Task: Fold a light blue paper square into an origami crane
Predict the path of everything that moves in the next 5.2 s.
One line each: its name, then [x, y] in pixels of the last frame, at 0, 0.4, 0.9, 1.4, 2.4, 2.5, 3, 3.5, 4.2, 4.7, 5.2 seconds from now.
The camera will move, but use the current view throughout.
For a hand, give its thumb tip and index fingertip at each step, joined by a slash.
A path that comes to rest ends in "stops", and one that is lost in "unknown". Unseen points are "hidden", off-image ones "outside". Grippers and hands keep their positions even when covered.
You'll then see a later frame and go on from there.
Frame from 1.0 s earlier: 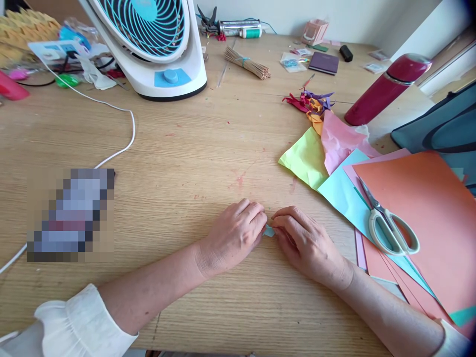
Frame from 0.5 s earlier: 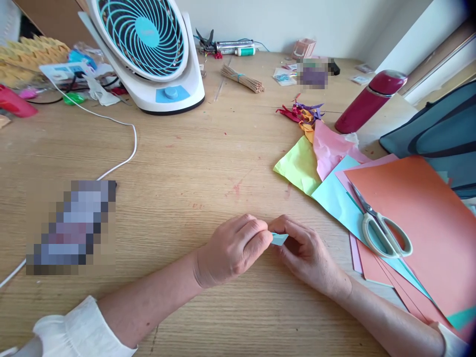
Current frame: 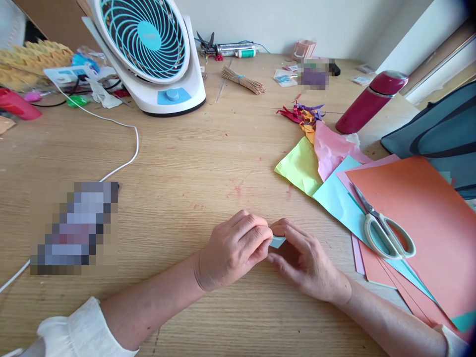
light blue folded origami paper: [277, 241] [264, 235] [265, 236] [267, 242] [267, 233] [268, 232] [270, 232] [268, 243] [260, 242] stops
left hand: [264, 236]/[269, 242] [263, 232]/[268, 236] [266, 237]/[274, 228] [276, 231]/[261, 233] [252, 226]/[257, 229] [251, 226]/[257, 231] [251, 230]/[262, 237] [254, 243]/[258, 247] [247, 239]/[245, 249] [247, 238]/[247, 242] [247, 235]/[245, 242]
right hand: [270, 254]/[266, 242] [276, 240]/[273, 243] [275, 241]/[277, 240] [261, 243]/[272, 247] [266, 234]/[273, 242] [267, 233]/[274, 241] [269, 231]/[272, 237] [272, 241]/[267, 230] [269, 246]/[263, 252] [263, 242]/[260, 248] [263, 241]/[263, 249]

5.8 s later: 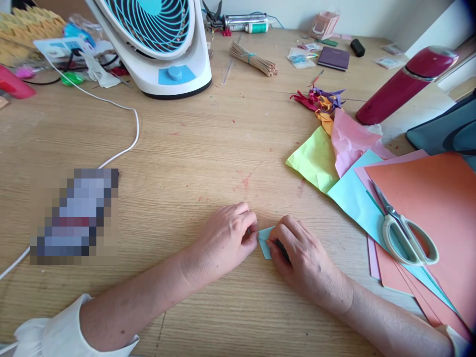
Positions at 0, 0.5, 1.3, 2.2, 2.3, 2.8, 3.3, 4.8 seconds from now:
light blue folded origami paper: [266, 241] [266, 241] [267, 240] [266, 241] [266, 242] [267, 241] [271, 240] [286, 236]
left hand: [250, 231]/[250, 237] [251, 230]/[249, 238] [248, 235]/[249, 237] [250, 230]/[251, 238] [249, 231]/[250, 238] [250, 242]/[256, 243] [254, 251]/[266, 239] [265, 231]/[267, 237]
right hand: [274, 240]/[273, 249] [276, 243]/[267, 248] [275, 249]/[265, 247] [275, 249]/[265, 248] [275, 250]/[265, 248] [277, 253]/[264, 246] [286, 266]/[271, 250] [286, 243]/[281, 223]

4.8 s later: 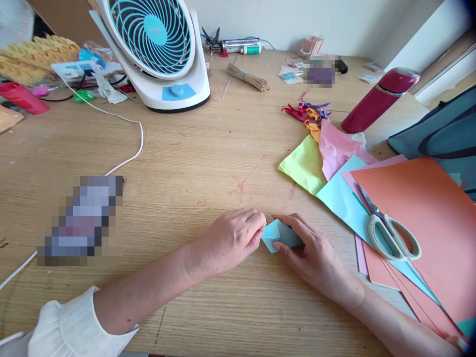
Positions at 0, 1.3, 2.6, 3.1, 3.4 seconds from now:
light blue folded origami paper: [278, 235] [260, 241] [259, 244] [259, 246] [262, 241]
left hand: [259, 230]/[260, 236] [267, 224]/[251, 231] [268, 222]/[253, 230] [265, 211]/[260, 228] [273, 232]/[252, 234]
right hand: [278, 242]/[274, 224] [254, 239]/[265, 249] [253, 241]/[257, 252] [253, 242]/[262, 253] [255, 238]/[265, 252]

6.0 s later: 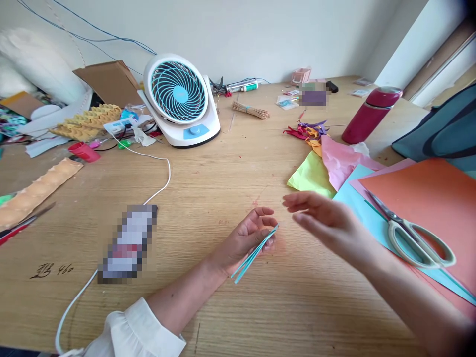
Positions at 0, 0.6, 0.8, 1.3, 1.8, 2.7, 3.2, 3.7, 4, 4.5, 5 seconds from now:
light blue folded origami paper: [255, 254] [269, 241] [275, 251] [273, 252] [276, 257] [275, 255] [274, 256] [273, 259] [274, 262] [272, 262] [276, 261]
left hand: [275, 231]/[273, 217] [265, 218]/[274, 233] [280, 236]/[274, 232] [284, 240]/[271, 240] [276, 232]/[268, 240] [273, 231]/[266, 240] [271, 229]/[270, 238] [272, 230]/[273, 233] [274, 231]/[274, 234] [275, 231]/[279, 234] [279, 234]/[276, 233]

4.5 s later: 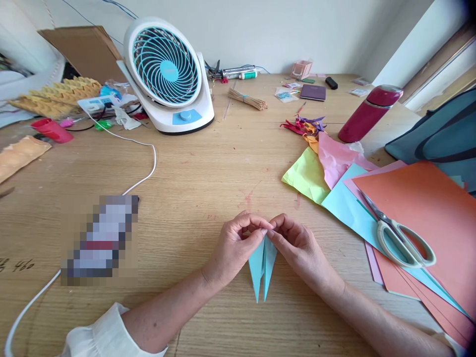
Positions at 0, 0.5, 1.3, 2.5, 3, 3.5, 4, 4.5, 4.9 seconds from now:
light blue folded origami paper: [263, 262] [267, 260] [265, 263] [259, 264] [257, 264] [258, 267] [257, 264] [257, 254] [267, 250]
left hand: [267, 229]/[271, 232] [271, 232]/[269, 231] [270, 232]/[268, 233] [267, 236]/[270, 239] [264, 234]/[265, 238] [264, 236]/[268, 238] [266, 232]/[266, 235] [267, 227]/[262, 230] [267, 225]/[263, 228]
right hand: [266, 229]/[266, 235] [270, 226]/[273, 231] [271, 226]/[275, 232] [271, 228]/[273, 228] [268, 233]/[271, 236] [271, 227]/[272, 234] [268, 231]/[269, 232] [260, 240]/[263, 244] [258, 242]/[265, 245]

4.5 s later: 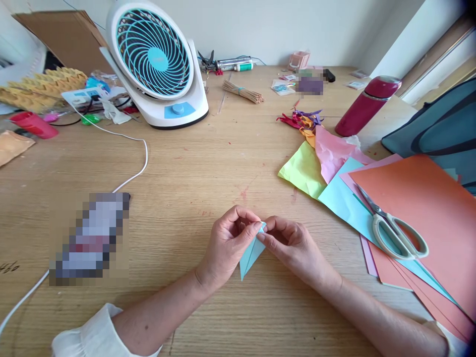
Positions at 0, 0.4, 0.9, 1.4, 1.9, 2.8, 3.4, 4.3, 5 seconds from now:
light blue folded origami paper: [252, 251] [263, 246] [263, 245] [264, 245] [264, 246] [261, 242] [270, 241] [259, 228] [257, 227]
left hand: [263, 223]/[258, 226] [262, 221]/[258, 224] [256, 216]/[255, 226] [254, 216]/[255, 226] [253, 217]/[252, 227] [248, 212]/[248, 226] [266, 227]/[263, 230] [262, 223]/[260, 225] [261, 223]/[253, 231]
right hand: [255, 236]/[259, 240] [254, 238]/[261, 242] [256, 237]/[261, 243] [258, 238]/[261, 244] [258, 239]/[262, 245] [256, 239]/[257, 239] [272, 226]/[259, 217] [262, 231]/[263, 232] [261, 232]/[266, 240]

